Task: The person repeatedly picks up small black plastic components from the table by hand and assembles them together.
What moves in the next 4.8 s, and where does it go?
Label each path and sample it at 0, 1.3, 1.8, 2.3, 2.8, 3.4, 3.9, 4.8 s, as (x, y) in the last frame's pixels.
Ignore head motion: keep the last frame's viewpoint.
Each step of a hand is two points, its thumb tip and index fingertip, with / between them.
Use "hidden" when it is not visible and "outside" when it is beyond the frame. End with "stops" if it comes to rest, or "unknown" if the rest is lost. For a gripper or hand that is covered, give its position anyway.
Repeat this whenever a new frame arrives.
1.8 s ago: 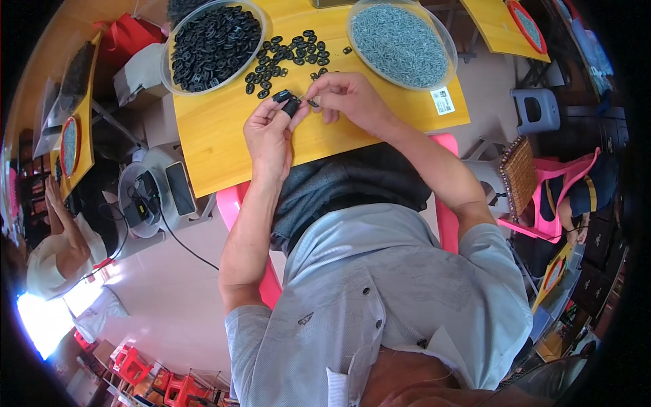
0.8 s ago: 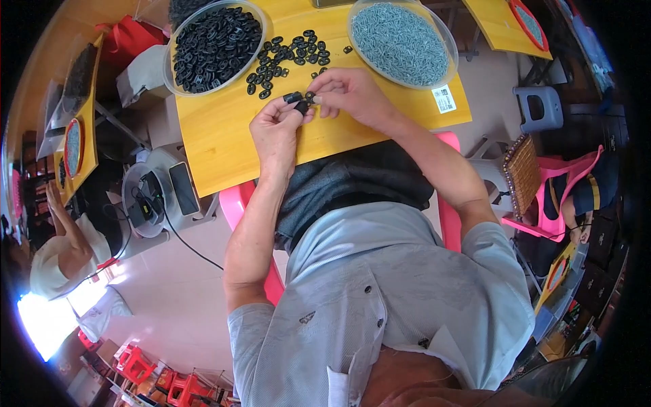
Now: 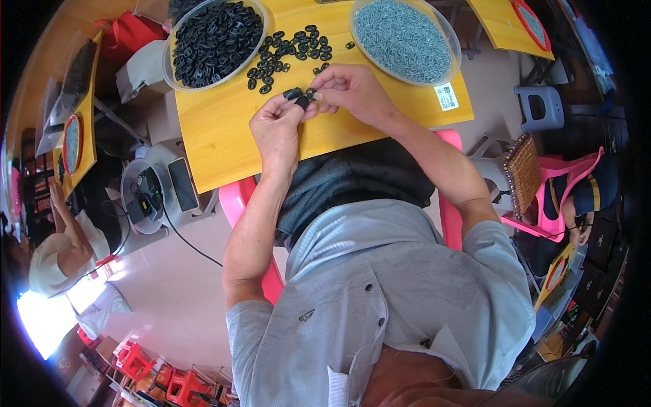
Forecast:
black oval plastic shell: (311, 94) (315, 107) (318, 110) (318, 108) (315, 90) hidden hidden hidden
left hand: (300, 103)/(301, 93) (315, 115)/(308, 105) (314, 118)/(307, 109) (315, 116)/(307, 112) (313, 108)/(302, 96) (306, 108)/(303, 103) (299, 103)/(301, 93) (294, 107)/(296, 96)
right hand: (321, 92)/(313, 89) (321, 101)/(324, 97) (320, 105)/(324, 102) (324, 105)/(326, 101) (318, 84)/(321, 81) (325, 63)/(319, 57) (316, 94)/(313, 90) (394, 46)/(391, 40)

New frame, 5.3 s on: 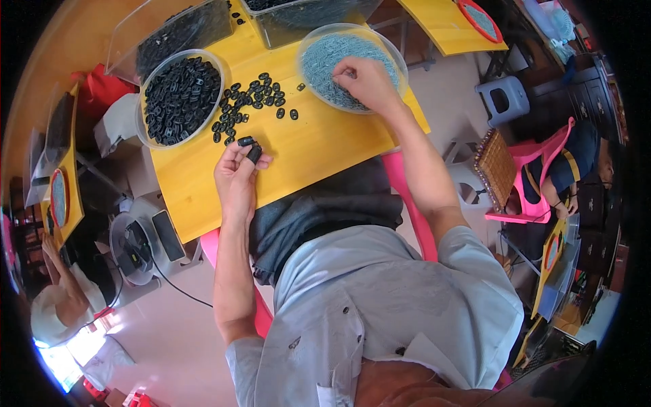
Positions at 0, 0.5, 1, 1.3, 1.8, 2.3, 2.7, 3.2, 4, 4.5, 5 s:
black oval plastic shell: (294, 114) (294, 114) (294, 114) (294, 114) (294, 114) (294, 119) (288, 125) (287, 128) (278, 134) stops
small black plastic insert: (256, 144) (271, 145) (270, 145) (270, 145) (266, 142) (265, 143) (265, 142) (263, 142) (269, 142) stops
small metal spring: (334, 77) (276, 135) (271, 141) (271, 143) (267, 139) hidden hidden hidden hidden hidden hidden
right hand: (341, 77)/(339, 73) (285, 133)/(282, 130) (279, 141)/(277, 137) (277, 141)/(278, 138) (292, 109)/(292, 108) (306, 119)/(297, 111) (300, 120)/(292, 114) (291, 131)/(287, 124) (284, 132)/(277, 128) stops

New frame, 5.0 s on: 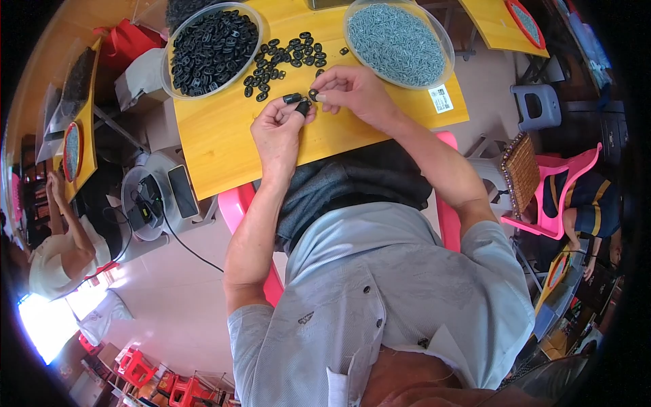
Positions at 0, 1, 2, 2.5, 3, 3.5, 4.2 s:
black oval plastic shell: (313, 95) (310, 97) (317, 113) (321, 116) hidden hidden hidden
left hand: (300, 108)/(300, 99) (303, 106)/(303, 98) (316, 122)/(311, 112) (316, 124)/(309, 119) (290, 102)/(280, 93) (269, 98)/(270, 94) (269, 100)/(268, 95)
right hand: (322, 94)/(315, 90) (319, 96)/(314, 93) (326, 110)/(326, 106) (326, 113)/(327, 109) (304, 65)/(300, 60) (335, 64)/(332, 62) (295, 80)/(296, 74)

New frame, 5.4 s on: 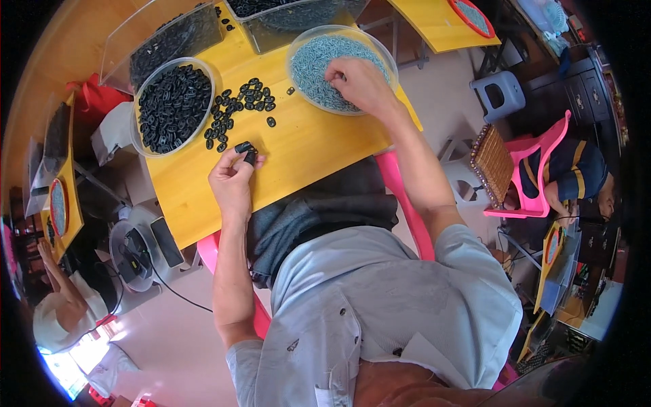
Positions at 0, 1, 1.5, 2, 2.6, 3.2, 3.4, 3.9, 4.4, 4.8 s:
black oval plastic shell: (271, 122) (271, 122) (271, 122) (271, 122) (271, 122) (271, 126) (266, 135) (262, 139) (258, 144) (257, 143)
small metal spring: (329, 82) (274, 124) (257, 145) (259, 145) hidden hidden hidden hidden hidden hidden
right hand: (334, 79)/(330, 74) (284, 118)/(280, 115) (263, 142)/(261, 141) (263, 143)/(264, 142) (278, 110)/(277, 107) (277, 125)/(276, 117) (271, 133)/(268, 128) (270, 136)/(262, 131) (266, 142)/(261, 136) (266, 141)/(261, 137)

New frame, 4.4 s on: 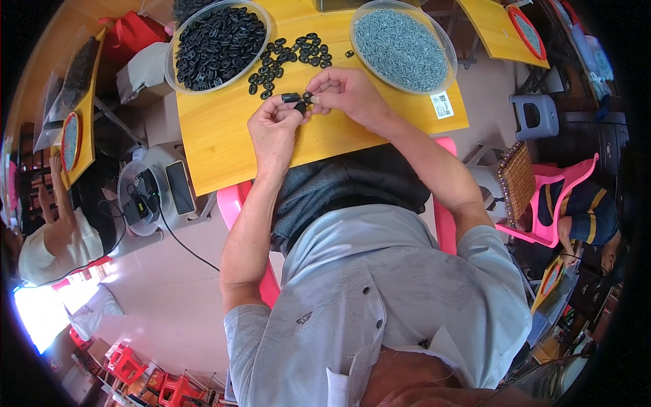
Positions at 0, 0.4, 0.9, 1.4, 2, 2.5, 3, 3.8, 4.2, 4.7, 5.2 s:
black oval plastic shell: (307, 98) (307, 97) (306, 98) (314, 108) (316, 113) (317, 115) hidden hidden hidden hidden hidden
left hand: (298, 110)/(299, 100) (297, 108)/(298, 100) (296, 109)/(298, 99) (308, 114)/(307, 100) (313, 123)/(309, 110) (314, 123)/(308, 117) (287, 116)/(281, 114) (221, 157)/(226, 158) (222, 162)/(228, 163) (213, 160)/(218, 160) (207, 158)/(212, 158)
right hand: (316, 98)/(311, 92) (316, 97)/(311, 92) (316, 98)/(311, 92) (322, 97)/(317, 94) (322, 106)/(322, 101) (323, 114)/(325, 108) (281, 33)/(280, 31) (409, 97)/(408, 91) (359, 93)/(356, 90) (299, 58)/(296, 48) (300, 65)/(301, 58)

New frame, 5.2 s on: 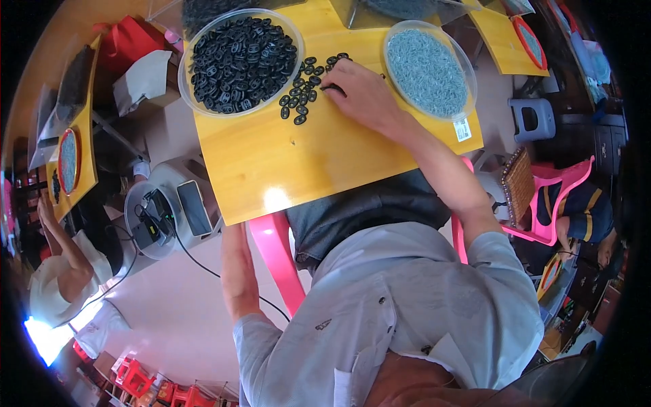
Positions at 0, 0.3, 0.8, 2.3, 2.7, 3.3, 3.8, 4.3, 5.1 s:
small black plastic insert: hidden (335, 102) (346, 118) (345, 139) (346, 141) (348, 140) (347, 140) (345, 137) (350, 139)
small metal spring: hidden hidden hidden hidden hidden hidden (413, 80) (382, 110) (355, 138)
left hand: (223, 178)/(228, 178) (226, 174)/(230, 174) (220, 176)/(223, 177) (338, 141)/(337, 134) (340, 143)/(339, 137) (341, 142)/(340, 137) (341, 144)/(340, 138) (338, 139)/(337, 133) (343, 143)/(342, 133)
right hand: (331, 88)/(331, 80) (344, 99)/(345, 94) (353, 118)/(351, 116) (415, 84)/(413, 77) (409, 91)/(405, 84) (414, 86)/(411, 83) (421, 81)/(419, 77) (391, 111)/(387, 108) (363, 136)/(361, 130)

